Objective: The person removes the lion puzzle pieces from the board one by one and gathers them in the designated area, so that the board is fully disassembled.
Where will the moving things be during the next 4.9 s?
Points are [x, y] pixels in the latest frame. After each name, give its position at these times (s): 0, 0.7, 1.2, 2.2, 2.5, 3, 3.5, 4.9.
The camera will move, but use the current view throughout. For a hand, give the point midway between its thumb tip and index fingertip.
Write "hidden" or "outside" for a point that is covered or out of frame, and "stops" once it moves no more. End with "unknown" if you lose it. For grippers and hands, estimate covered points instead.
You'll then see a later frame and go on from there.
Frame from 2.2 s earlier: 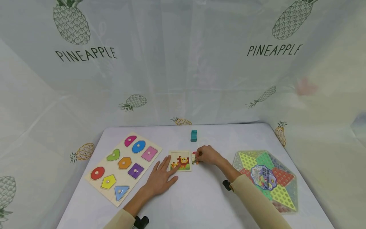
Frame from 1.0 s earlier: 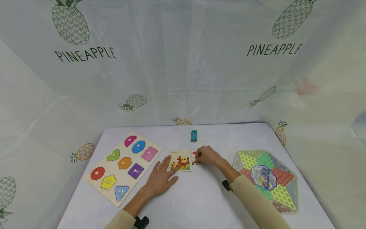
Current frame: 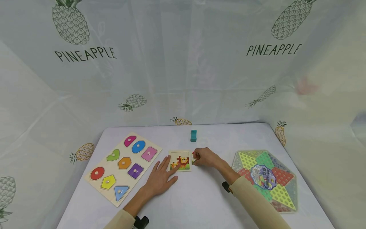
red lion mane jigsaw piece: [180, 160] [180, 160] [180, 160] [180, 160] [180, 160] [180, 160] [180, 159] [196, 159]
right hand: [195, 164] [195, 162] [188, 158] [181, 159] [181, 159] [181, 158] [181, 156] [197, 156]

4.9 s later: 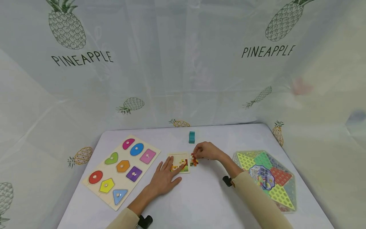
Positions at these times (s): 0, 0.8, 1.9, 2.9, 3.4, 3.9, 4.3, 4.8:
right hand: [195, 157] [202, 161] [202, 162] [204, 162] [203, 162] [190, 160] [184, 162] [184, 162]

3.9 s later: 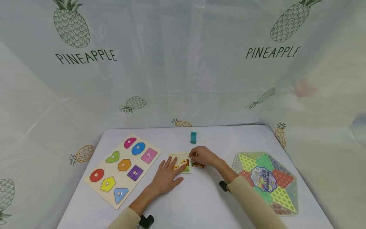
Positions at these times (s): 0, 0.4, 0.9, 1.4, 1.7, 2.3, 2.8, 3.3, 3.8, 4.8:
lion face jigsaw piece: [185, 162] [185, 162] [185, 162] [185, 162] [185, 162] [186, 161] [189, 159] [202, 157] [208, 162] [208, 163]
right hand: [191, 160] [185, 162] [185, 162] [185, 162] [186, 162] [185, 163] [190, 159] [204, 156] [211, 162] [213, 163]

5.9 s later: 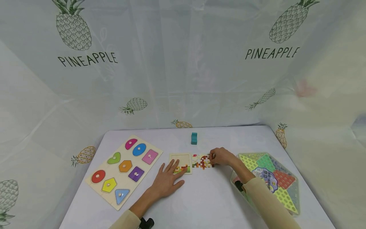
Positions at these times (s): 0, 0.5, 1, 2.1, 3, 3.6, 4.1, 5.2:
right hand: [213, 164] [212, 164] [213, 163] [213, 166] [188, 163] [175, 168] stops

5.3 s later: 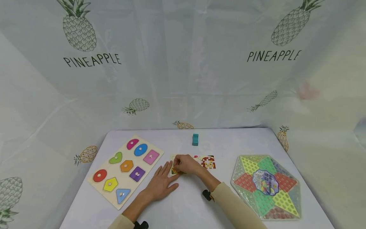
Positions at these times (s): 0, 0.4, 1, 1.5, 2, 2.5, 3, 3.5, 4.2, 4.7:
orange and green jigsaw corner piece: [176, 170] [176, 170] [179, 168] [195, 168] [197, 171] [196, 172] [196, 173] stops
right hand: [175, 169] [174, 170] [178, 166] [195, 165] [198, 170] [197, 172] [197, 172] [197, 172] [197, 173] [194, 169]

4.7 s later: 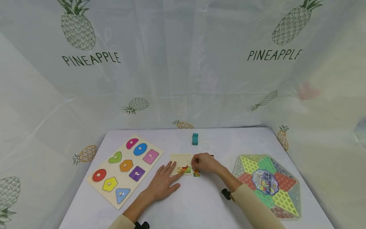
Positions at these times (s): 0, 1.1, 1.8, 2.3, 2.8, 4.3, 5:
lion body jigsaw piece: [181, 170] [180, 170] [180, 170] [180, 170] [182, 170] [205, 172] [205, 173]
right hand: [193, 169] [181, 168] [181, 168] [181, 170] [182, 169] [207, 173] [206, 171]

